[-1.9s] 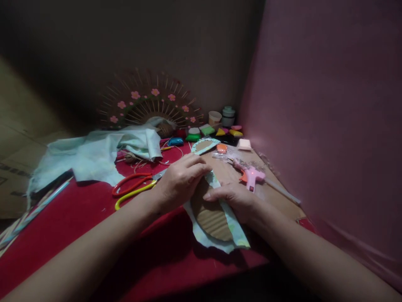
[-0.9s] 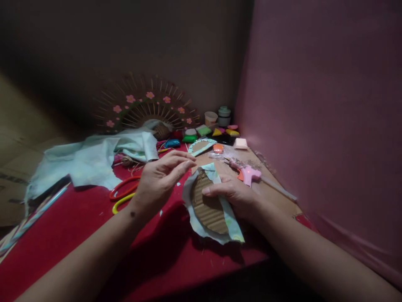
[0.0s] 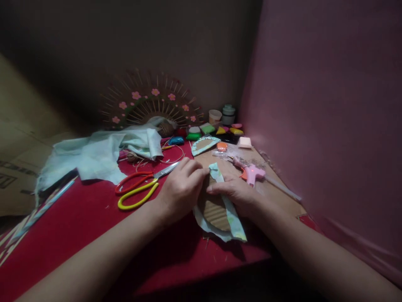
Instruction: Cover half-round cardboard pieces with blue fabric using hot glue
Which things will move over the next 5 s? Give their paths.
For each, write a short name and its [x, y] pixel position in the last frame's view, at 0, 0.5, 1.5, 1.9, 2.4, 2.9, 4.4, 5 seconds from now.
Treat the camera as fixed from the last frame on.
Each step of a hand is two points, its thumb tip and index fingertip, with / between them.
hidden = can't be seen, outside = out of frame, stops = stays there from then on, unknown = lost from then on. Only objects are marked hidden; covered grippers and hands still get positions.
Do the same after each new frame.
left hand: [205, 177]/[210, 175] [203, 166]/[204, 167] [212, 175]/[209, 175] [200, 165]/[202, 162] [213, 185]/[217, 171] [211, 189]/[218, 179] [204, 178]/[206, 183] [196, 163]/[197, 168]
right hand: [207, 194]/[204, 187] [208, 197]/[200, 188] [207, 200]/[203, 194] [207, 197]/[199, 189] [207, 195]/[207, 195] [207, 195]/[204, 191] [207, 186]/[208, 184] [206, 183]/[204, 179]

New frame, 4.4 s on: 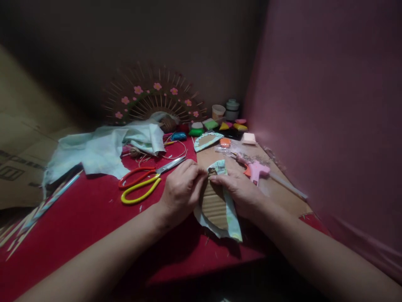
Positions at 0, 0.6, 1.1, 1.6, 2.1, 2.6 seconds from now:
half-round cardboard piece with light blue fabric: [218, 203] [215, 200] [215, 204] [216, 201] [224, 195] [220, 186]
left hand: [206, 174]/[209, 179] [199, 159]/[199, 163] [210, 170]/[205, 177] [210, 172]/[210, 158] [216, 183]/[221, 159] [209, 171]/[207, 166]
right hand: [210, 182]/[211, 180] [209, 179]/[206, 175] [207, 184]/[204, 185] [211, 180]/[205, 174] [219, 172]/[216, 161] [223, 164]/[223, 160]

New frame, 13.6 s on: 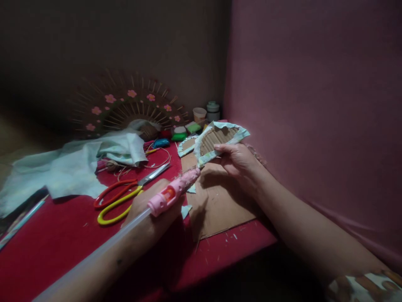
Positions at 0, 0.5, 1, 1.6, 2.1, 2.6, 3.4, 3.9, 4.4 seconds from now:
half-round cardboard piece with light blue fabric: [218, 141] [257, 93] [222, 136] [190, 174] [194, 174] [191, 178] [188, 187] [187, 191] [186, 192]
pink hot glue gun: [171, 194] [218, 179] [225, 175] [235, 169] stops
left hand: [186, 195]/[194, 175] [211, 190]/[208, 180] [232, 154]/[234, 153] [179, 159]/[184, 161] [182, 169]/[189, 166] [167, 158]/[171, 163] [185, 166]/[180, 170] [191, 176]/[184, 169] [193, 172]/[182, 177]
right hand: [214, 147]/[217, 134] [243, 110]/[257, 94] [217, 144]/[223, 131] [191, 164]/[190, 156] [190, 167]/[189, 161] [190, 169]/[188, 162] [185, 179]/[181, 168] [183, 184]/[178, 168] [180, 187]/[178, 174]

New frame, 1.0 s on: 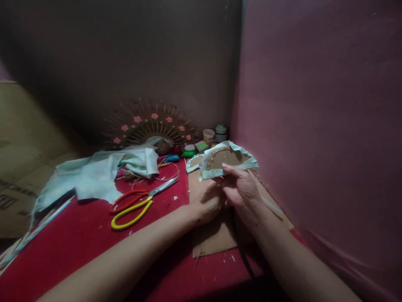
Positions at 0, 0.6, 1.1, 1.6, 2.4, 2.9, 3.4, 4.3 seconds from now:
half-round cardboard piece with light blue fabric: [225, 159] [196, 190] [199, 190] [196, 194] [193, 202] [192, 205] stops
pink hot glue gun: [227, 194] [235, 189] stops
left hand: [235, 176]/[237, 174] [188, 176]/[192, 177] [189, 185]/[195, 182] [179, 174]/[181, 178] [192, 183]/[188, 185] [197, 192]/[191, 185] [199, 189]/[189, 192] [187, 189]/[187, 190]
right hand: [221, 166]/[227, 156] [198, 181]/[197, 174] [197, 184]/[197, 178] [197, 185]/[196, 179] [191, 194]/[189, 184] [190, 199]/[186, 184] [187, 201]/[186, 189] [186, 203]/[186, 193]

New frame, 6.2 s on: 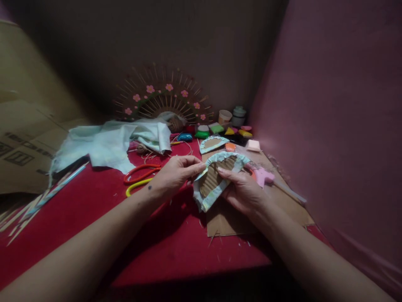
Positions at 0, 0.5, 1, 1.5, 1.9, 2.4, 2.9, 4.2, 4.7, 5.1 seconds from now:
half-round cardboard piece with light blue fabric: [216, 178] [214, 177] [224, 168] [226, 168] [224, 169] [223, 173] [226, 171] [234, 164] stops
left hand: [209, 166]/[204, 174] [210, 163]/[207, 170] [206, 170]/[202, 174] [205, 173]/[203, 176] [208, 170]/[209, 175] [209, 171]/[201, 173] [214, 173]/[203, 173] [207, 175]/[207, 179] [206, 167]/[210, 162] [213, 168]/[206, 171]
right hand: [217, 170]/[215, 163] [213, 177]/[211, 167] [220, 168]/[223, 162] [217, 169]/[216, 162] [218, 170]/[216, 163] [216, 173]/[213, 165] [212, 177]/[208, 172] [219, 166]/[216, 164] [221, 163]/[218, 165] [219, 166]/[212, 167]

